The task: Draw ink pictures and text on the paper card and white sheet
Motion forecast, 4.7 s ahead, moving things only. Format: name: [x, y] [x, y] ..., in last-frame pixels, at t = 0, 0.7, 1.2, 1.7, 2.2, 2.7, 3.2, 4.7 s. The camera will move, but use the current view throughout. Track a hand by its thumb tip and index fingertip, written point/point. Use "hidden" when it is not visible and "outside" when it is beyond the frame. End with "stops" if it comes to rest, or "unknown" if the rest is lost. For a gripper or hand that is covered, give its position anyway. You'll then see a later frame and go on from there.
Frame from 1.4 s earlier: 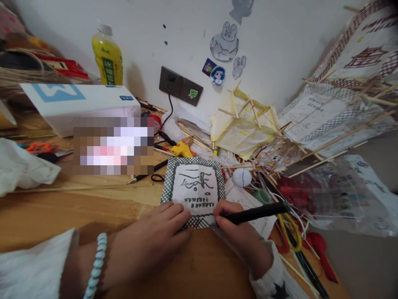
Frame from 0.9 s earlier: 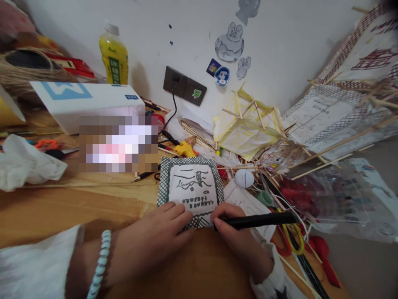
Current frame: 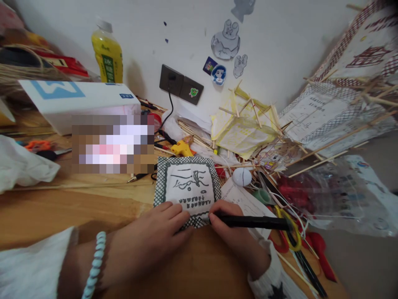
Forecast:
black brush pen: [250, 222] [253, 216] [255, 212] [249, 225] [252, 218] [252, 214] [254, 217] [250, 208]
right hand: [211, 215]/[211, 222] [215, 214]/[216, 220] [218, 215]/[218, 221] [209, 222]/[210, 231] [214, 213]/[214, 220] [218, 215]/[219, 222] [215, 219]/[214, 225] [221, 219]/[222, 224]

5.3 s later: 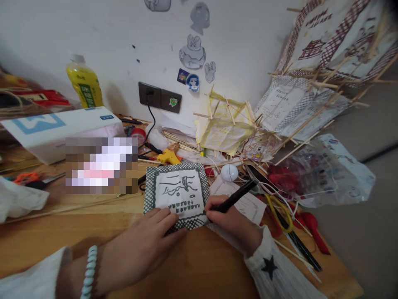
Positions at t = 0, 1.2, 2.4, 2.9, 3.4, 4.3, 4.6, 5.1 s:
black brush pen: [233, 199] [228, 219] [247, 194] [224, 213] [227, 211] [235, 204] [207, 191] [198, 196]
paper card with ink drawing and crosshatched border: [177, 194] [180, 204] [183, 211] [178, 211] [166, 259] [183, 246] [184, 240] [179, 232]
left hand: [176, 235]/[182, 236] [158, 218]/[166, 174] [169, 212]/[170, 199] unknown
right hand: [208, 214]/[209, 218] [210, 189]/[208, 182] [229, 183]/[223, 177] [210, 197]/[215, 183] unknown

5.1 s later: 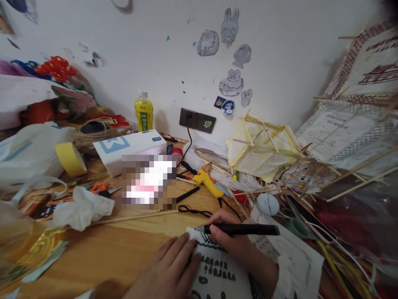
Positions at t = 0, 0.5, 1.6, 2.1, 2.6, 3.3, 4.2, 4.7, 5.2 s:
black brush pen: [239, 229] [234, 239] [239, 238] [240, 234] [239, 238] [241, 231] [243, 231] [243, 226] [241, 244]
left hand: outside/[206, 258] [175, 292]/[202, 260] [180, 295]/[202, 261] [181, 295]/[201, 265] [183, 294]/[203, 263] [180, 294]/[201, 264] [182, 296]/[200, 265] [198, 295]/[202, 262] [200, 293]/[200, 261]
right hand: [209, 227]/[208, 229] [204, 235]/[199, 231] [209, 235]/[206, 237] [211, 234]/[212, 241] [207, 232]/[205, 233] [213, 232]/[214, 238] [213, 229]/[214, 235] [215, 230]/[219, 238] [207, 236]/[204, 235]

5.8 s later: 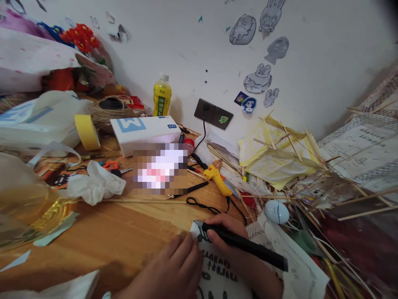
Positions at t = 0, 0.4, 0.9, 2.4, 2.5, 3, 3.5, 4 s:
left hand: [202, 278]/[201, 255] [201, 281]/[200, 261] [201, 276]/[200, 256] [201, 282]/[201, 259] [200, 281]/[201, 257] [202, 280]/[200, 260] [201, 285]/[197, 268] [201, 283]/[196, 267]
right hand: [208, 230]/[205, 226] [208, 231]/[206, 229] [213, 231]/[210, 233] [212, 232]/[208, 234] [213, 232]/[209, 235] [214, 234]/[210, 238] [208, 237]/[204, 234] [212, 237]/[208, 240]

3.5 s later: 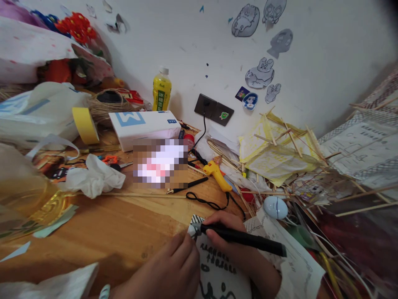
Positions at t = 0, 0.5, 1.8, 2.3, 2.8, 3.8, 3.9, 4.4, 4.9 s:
black brush pen: [241, 238] [244, 236] [241, 233] [239, 237] [239, 235] [253, 243] [264, 240] [239, 248] [238, 244]
right hand: [207, 231]/[203, 227] [212, 230]/[207, 234] [209, 232]/[205, 236] [204, 238]/[199, 234] [207, 236]/[202, 239] [219, 222]/[215, 211] [223, 230]/[218, 217] [213, 234]/[209, 220] [210, 233]/[204, 235]

